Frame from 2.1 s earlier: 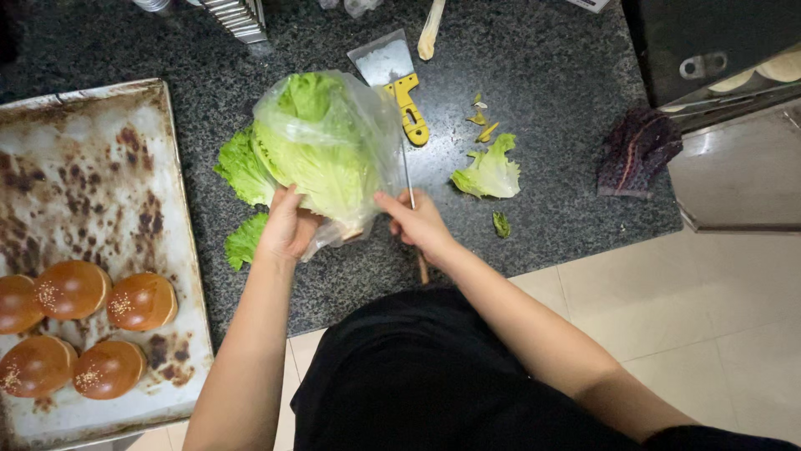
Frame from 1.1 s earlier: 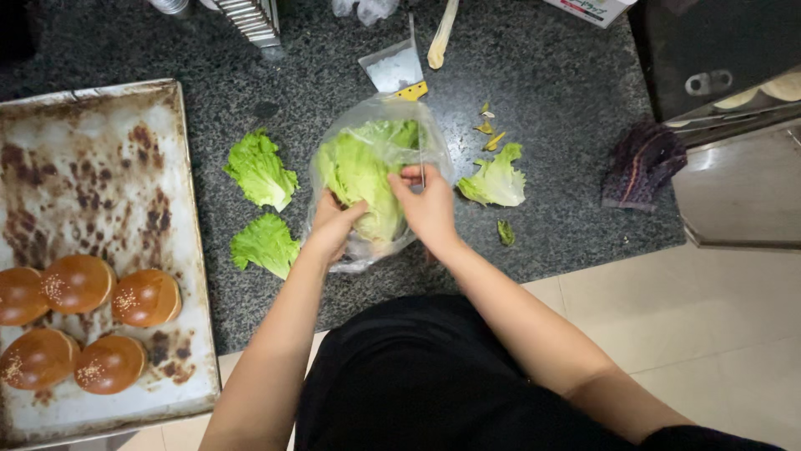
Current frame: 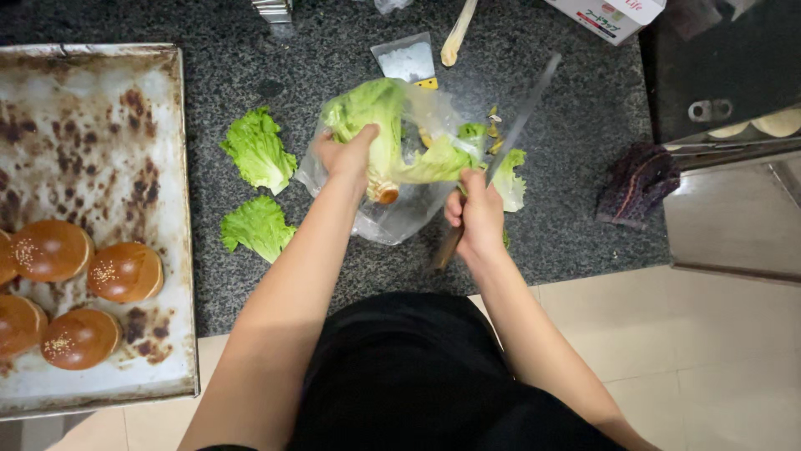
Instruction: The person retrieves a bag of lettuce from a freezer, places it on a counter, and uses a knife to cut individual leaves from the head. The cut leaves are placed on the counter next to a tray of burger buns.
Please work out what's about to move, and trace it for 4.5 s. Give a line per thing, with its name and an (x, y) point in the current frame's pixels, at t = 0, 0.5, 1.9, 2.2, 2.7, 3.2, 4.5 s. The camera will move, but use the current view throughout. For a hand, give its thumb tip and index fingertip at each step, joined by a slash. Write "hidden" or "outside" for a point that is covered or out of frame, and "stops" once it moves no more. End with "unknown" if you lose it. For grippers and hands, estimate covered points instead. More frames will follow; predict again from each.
head of lettuce: (373, 135) (370, 137) (397, 138) stops
clear plastic bag: (382, 168) (376, 158) (409, 146) stops
long knife with wooden handle: (496, 163) (483, 156) (473, 216) (491, 209) (404, 179) (416, 158) (462, 186)
green lettuce leaf: (441, 158) (438, 157) (446, 243) (366, 209) (352, 144) (374, 156) (277, 164)
left hand: (376, 127)/(334, 128) (377, 145)/(342, 122) (434, 223)/(448, 214) (359, 193)/(359, 174) (348, 143)/(348, 128) (397, 164)/(396, 153) (310, 178)/(298, 160)
right hand: (467, 170)/(467, 179) (462, 159)/(461, 168) (457, 221)/(448, 235) (476, 206)/(462, 211) (424, 209)/(404, 187) (426, 194)/(425, 162) (465, 203)/(470, 166)

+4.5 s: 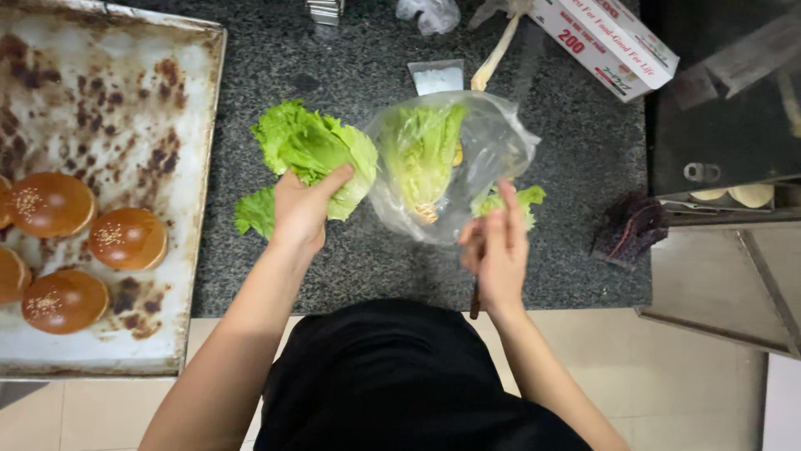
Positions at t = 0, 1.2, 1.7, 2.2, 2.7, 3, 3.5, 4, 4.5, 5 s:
long knife with wooden handle: (492, 200) (300, 201) (305, 199) (291, 211) (298, 203) (302, 203) (320, 214) (312, 216) (357, 209) (431, 174)
green lettuce leaf: (320, 153) (285, 155) (292, 172) (290, 181) (303, 203) (302, 206) (231, 217) (252, 217) (295, 150) (295, 155)
left hand: (350, 171)/(339, 153) (278, 166)/(284, 157) (290, 187)/(298, 177) (279, 200)/(295, 186) (293, 212)/(310, 200) (292, 224)/(310, 205) (229, 221)/(242, 179) (245, 219)/(248, 202) (293, 174)/(271, 153) (317, 231)/(315, 212)
right hand: (495, 216)/(500, 184) (315, 235)/(306, 203) (317, 228)/(304, 212) (311, 247)/(293, 233) (311, 235)/(302, 266) (318, 234)/(307, 248) (324, 204)/(316, 237) (318, 216)/(316, 226) (364, 230)/(363, 202) (429, 205)/(432, 178)

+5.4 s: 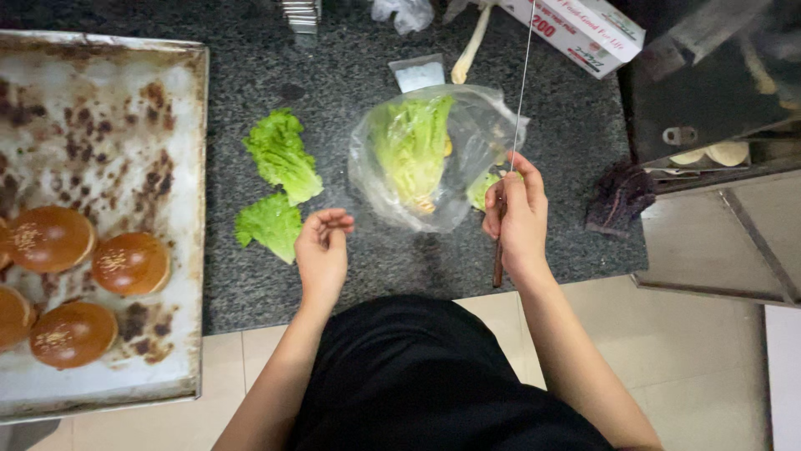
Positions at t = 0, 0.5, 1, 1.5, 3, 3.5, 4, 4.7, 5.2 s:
head of lettuce: (412, 148) (419, 140) (403, 148) (411, 145) (450, 151) (426, 153) (436, 145) stops
clear plastic bag: (432, 155) (432, 155) (421, 156) (427, 157) (449, 165) (408, 166) (420, 162) stops
long knife with wooden handle: (513, 150) (506, 162) (481, 191) (466, 186) (481, 182) (406, 160) (413, 142) (458, 177) (480, 176)
green lettuce leaf: hidden hidden hidden hidden (435, 208) (373, 223) (323, 203) (426, 155) (466, 163)
left hand: (340, 228)/(344, 214) (436, 186)/(437, 157) (396, 172)/(378, 156) (390, 172)/(393, 169) (433, 232)/(424, 210) (374, 245)/(363, 233) (318, 224)/(307, 203) (390, 193)/(403, 166) (460, 160)/(448, 150)
right hand: (511, 173)/(506, 152) (498, 194)/(495, 173) (477, 216)/(472, 199) (463, 214)/(456, 196) (463, 183)/(459, 168) (405, 187)/(411, 169) (426, 162)/(413, 159) (474, 187)/(466, 226) (491, 189)/(482, 217)

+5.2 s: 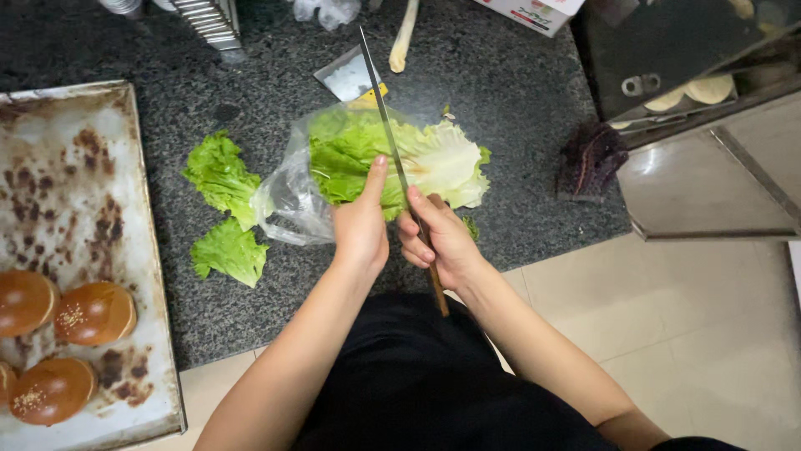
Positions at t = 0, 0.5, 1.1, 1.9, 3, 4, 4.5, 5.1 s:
long knife with wooden handle: (403, 175) (428, 173) (449, 179) (464, 183) (474, 144) (510, 170) (419, 169) (419, 174)
green lettuce leaf: (390, 163) (401, 161) (406, 166) (422, 178) (425, 210) (450, 163) (405, 161) (402, 166)
left hand: (380, 162)/(372, 151) (422, 153)/(407, 158) (424, 165)/(429, 163) (447, 198)/(451, 185) (419, 220)/(419, 220) (442, 166)/(442, 161) (407, 171)/(403, 157) (401, 168)/(399, 158)
right hand: (416, 186)/(413, 217) (438, 185)/(424, 191) (463, 182)/(461, 221) (473, 180)/(458, 199) (453, 169)/(466, 142) (524, 183)/(498, 181) (438, 190)/(428, 197) (437, 191)/(423, 201)

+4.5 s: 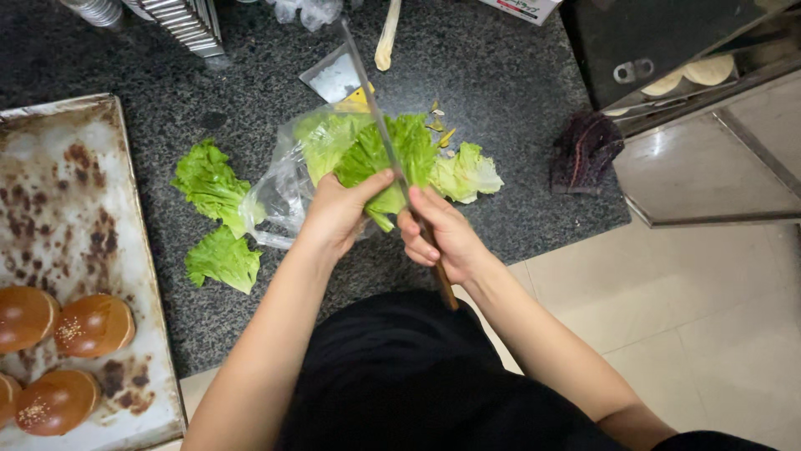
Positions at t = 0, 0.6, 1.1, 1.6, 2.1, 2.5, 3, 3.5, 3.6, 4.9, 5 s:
long knife with wooden handle: (399, 170) (399, 176) (417, 176) (392, 183) (374, 187) (358, 203) (216, 283) (287, 261) (297, 258) (287, 204) (287, 204)
green lettuce leaf: (386, 163) (382, 168) (379, 164) (383, 171) (359, 183) (311, 214) (210, 314) (223, 263) stops
left hand: (388, 173)/(384, 158) (382, 170)/(380, 159) (368, 171)/(370, 161) (378, 177)/(379, 168) (363, 195)/(370, 180) (314, 201)/(322, 193) (204, 315)/(194, 300) (210, 281)/(188, 273) (187, 288)/(188, 275) (212, 279)/(196, 278) (272, 304)/(242, 263)
right hand: (420, 191)/(410, 198) (419, 192)/(406, 203) (435, 183)/(424, 209) (409, 194)/(408, 225) (387, 205)/(380, 180) (367, 198)/(389, 236) (240, 270)/(258, 291) (282, 254)/(296, 236) (291, 259)/(311, 234) (254, 255)/(244, 235) (292, 285)/(255, 239)

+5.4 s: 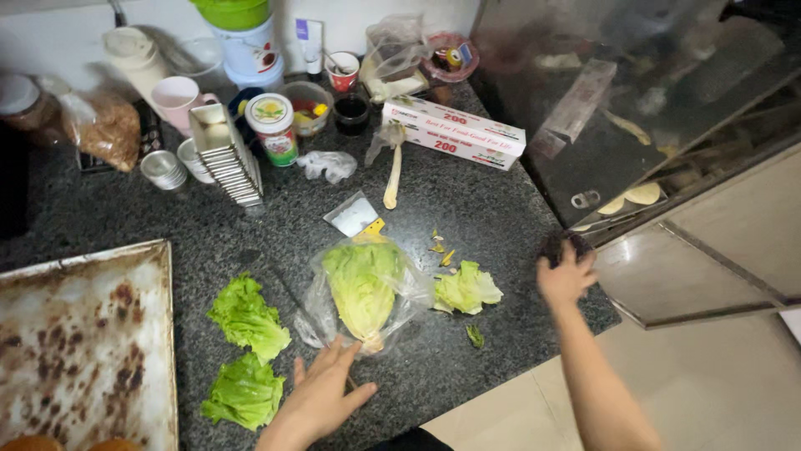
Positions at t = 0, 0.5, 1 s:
dark purple cloth: (567, 251) (544, 310) (444, 423)
left hand: (371, 391)/(350, 343) (445, 352)/(434, 322) (412, 406)/(451, 414)
right hand: (547, 261)/(561, 245) (551, 315)/(554, 319) (435, 438)/(463, 438)

